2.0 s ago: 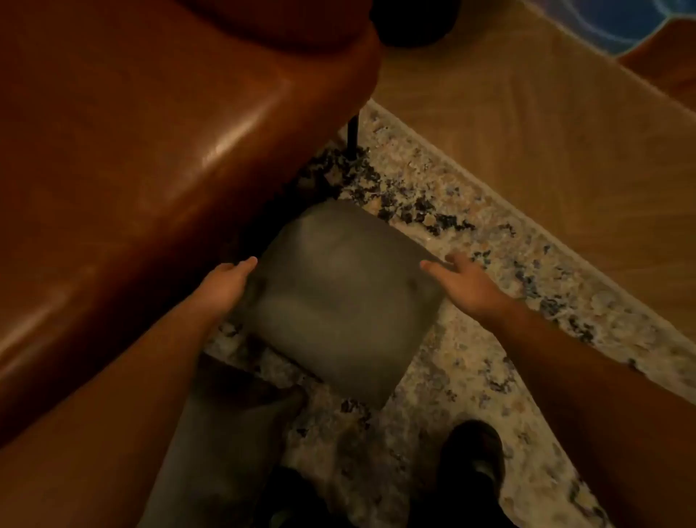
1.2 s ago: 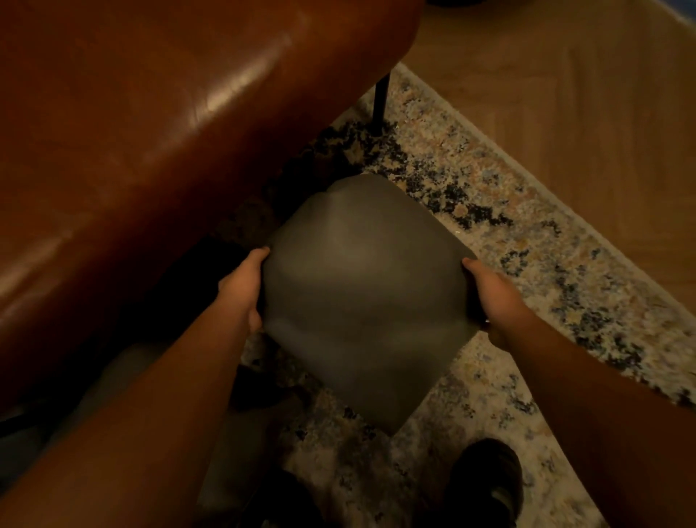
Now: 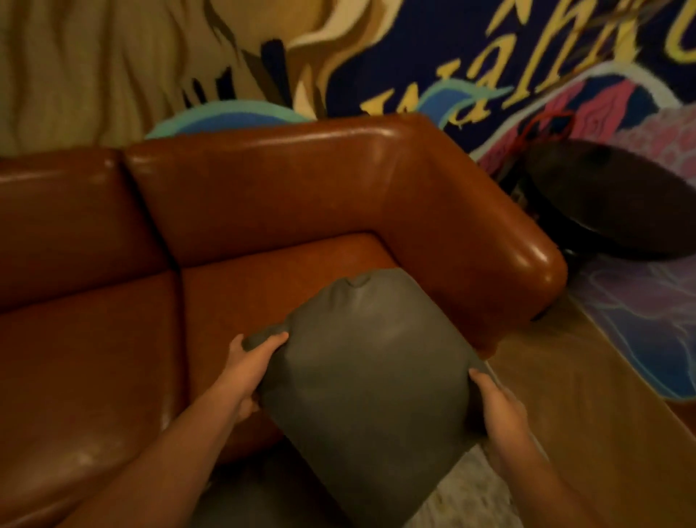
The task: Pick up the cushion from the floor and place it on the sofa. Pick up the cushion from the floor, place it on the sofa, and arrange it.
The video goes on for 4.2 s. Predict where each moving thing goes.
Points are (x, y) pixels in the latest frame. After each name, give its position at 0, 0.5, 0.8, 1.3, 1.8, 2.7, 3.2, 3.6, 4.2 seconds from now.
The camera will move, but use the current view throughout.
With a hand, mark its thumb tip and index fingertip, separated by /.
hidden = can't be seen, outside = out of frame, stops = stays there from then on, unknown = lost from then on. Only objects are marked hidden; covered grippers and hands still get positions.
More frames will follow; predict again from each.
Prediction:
gray square cushion: (375, 386) (334, 281) (333, 241) (329, 233) (335, 229) (345, 234) stops
left hand: (286, 329)/(250, 333) (258, 289)/(266, 295) (276, 263)/(285, 265) (281, 271)/(292, 265) (290, 273)/(297, 274) (184, 401)/(168, 385) outside outside outside
right hand: (469, 367)/(485, 382) (382, 222)/(396, 219) (368, 188)/(379, 177) (360, 188)/(367, 173) (363, 189)/(375, 169) (286, 379)/(307, 339) (281, 490)/(307, 450) (260, 513)/(289, 493) (283, 475)/(307, 460)

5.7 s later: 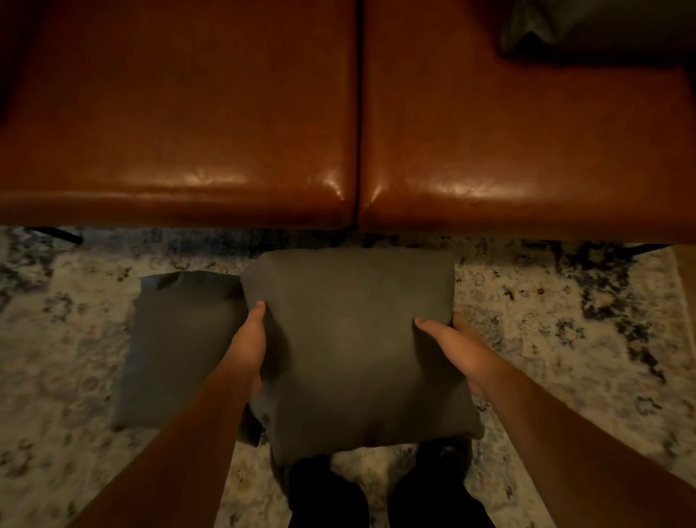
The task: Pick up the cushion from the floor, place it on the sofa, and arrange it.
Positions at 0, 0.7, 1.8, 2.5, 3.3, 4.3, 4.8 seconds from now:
gray square cushion: (357, 351) (331, 200) outside outside outside outside outside
left hand: (262, 299)/(273, 320) (141, 61)/(180, 135) outside outside outside outside outside
right hand: (416, 316)/(429, 314) (424, 132)/(446, 145) outside outside outside outside outside

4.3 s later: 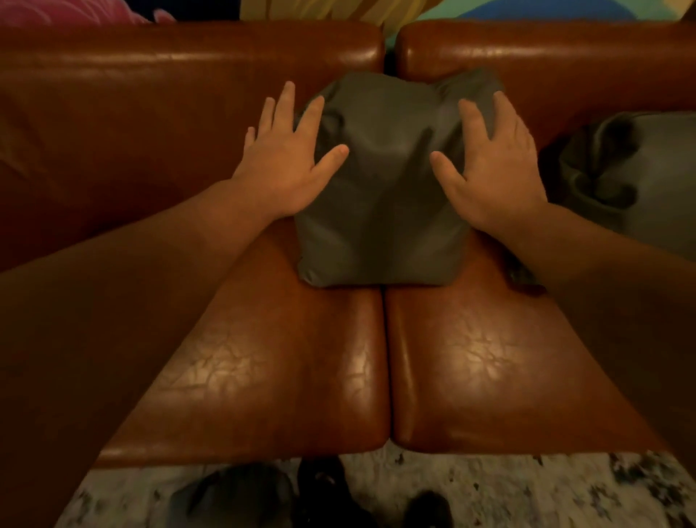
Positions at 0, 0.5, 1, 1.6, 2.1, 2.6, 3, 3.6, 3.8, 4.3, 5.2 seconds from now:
gray square cushion: (232, 501) (232, 501) (232, 501) (232, 501) (232, 501) (232, 501) (232, 501) (232, 501) (232, 501) outside outside
left hand: (343, 144)/(316, 93) (341, 331)/(307, 262) outside/(193, 439) outside outside outside outside outside outside outside outside
right hand: (435, 150)/(469, 98) (406, 330)/(419, 258) (334, 499)/(347, 400) outside outside outside outside outside outside/(312, 526) outside outside

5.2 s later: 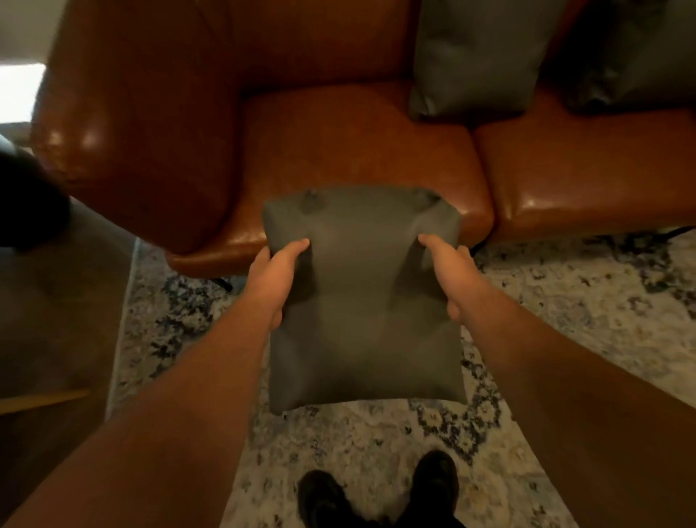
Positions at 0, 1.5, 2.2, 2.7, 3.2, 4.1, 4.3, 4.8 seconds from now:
gray square cushion: (364, 296) (323, 3) outside outside outside outside outside outside
left hand: (308, 236)/(290, 246) (270, 2)/(263, 28) outside/(246, 2) outside outside/(245, 9) outside outside outside
right hand: (422, 231)/(446, 246) outside/(392, 34) outside outside outside outside outside outside

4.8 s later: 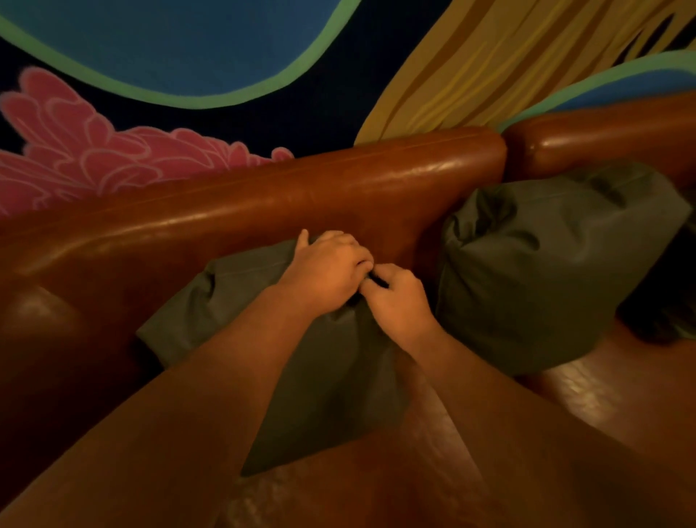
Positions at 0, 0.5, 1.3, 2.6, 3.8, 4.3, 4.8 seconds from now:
gray square cushion: (299, 354) (302, 348) (309, 349) (291, 349) (258, 364) (253, 367) (253, 367)
left hand: (369, 260)/(374, 264) (350, 269)/(352, 267) (333, 256)/(350, 254) (310, 279)/(298, 259) (183, 323)/(194, 307) (188, 336)/(199, 312) (174, 322)/(182, 316)
right hand: (364, 280)/(362, 297) (387, 281)/(370, 280) (374, 264)/(364, 258) (393, 240)/(383, 212) (171, 307)/(184, 259) (201, 315)/(195, 290) (194, 309)/(199, 276)

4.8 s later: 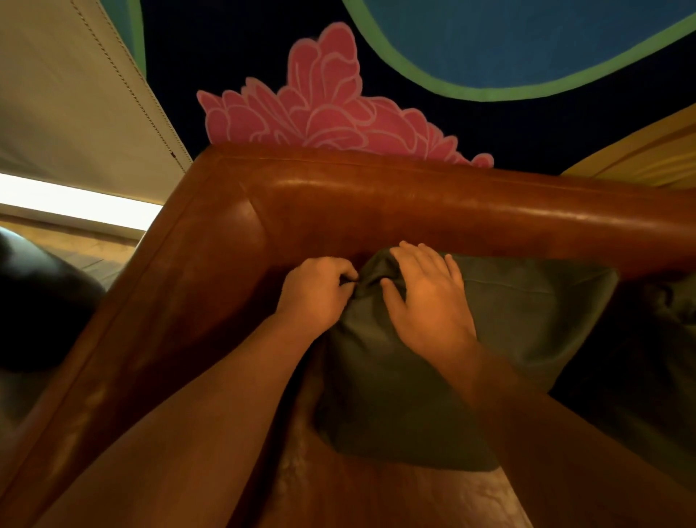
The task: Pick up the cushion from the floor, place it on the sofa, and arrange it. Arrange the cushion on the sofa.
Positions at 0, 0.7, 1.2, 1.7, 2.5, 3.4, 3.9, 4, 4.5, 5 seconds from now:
gray square cushion: (446, 357) (446, 355) (445, 355) (446, 354) (417, 337) (401, 335) (360, 323) stops
left hand: (349, 281)/(356, 279) (344, 268)/(343, 262) (351, 276)/(356, 273) (327, 233)/(332, 231) (325, 262)/(315, 254) (310, 290)/(335, 285) (625, 371)/(620, 316) outside outside outside
right hand: (386, 278)/(394, 249) (396, 271)/(404, 249) (390, 277)/(396, 259) (404, 271)/(405, 255) (560, 305)/(622, 307) (543, 319)/(501, 316) outside outside outside outside

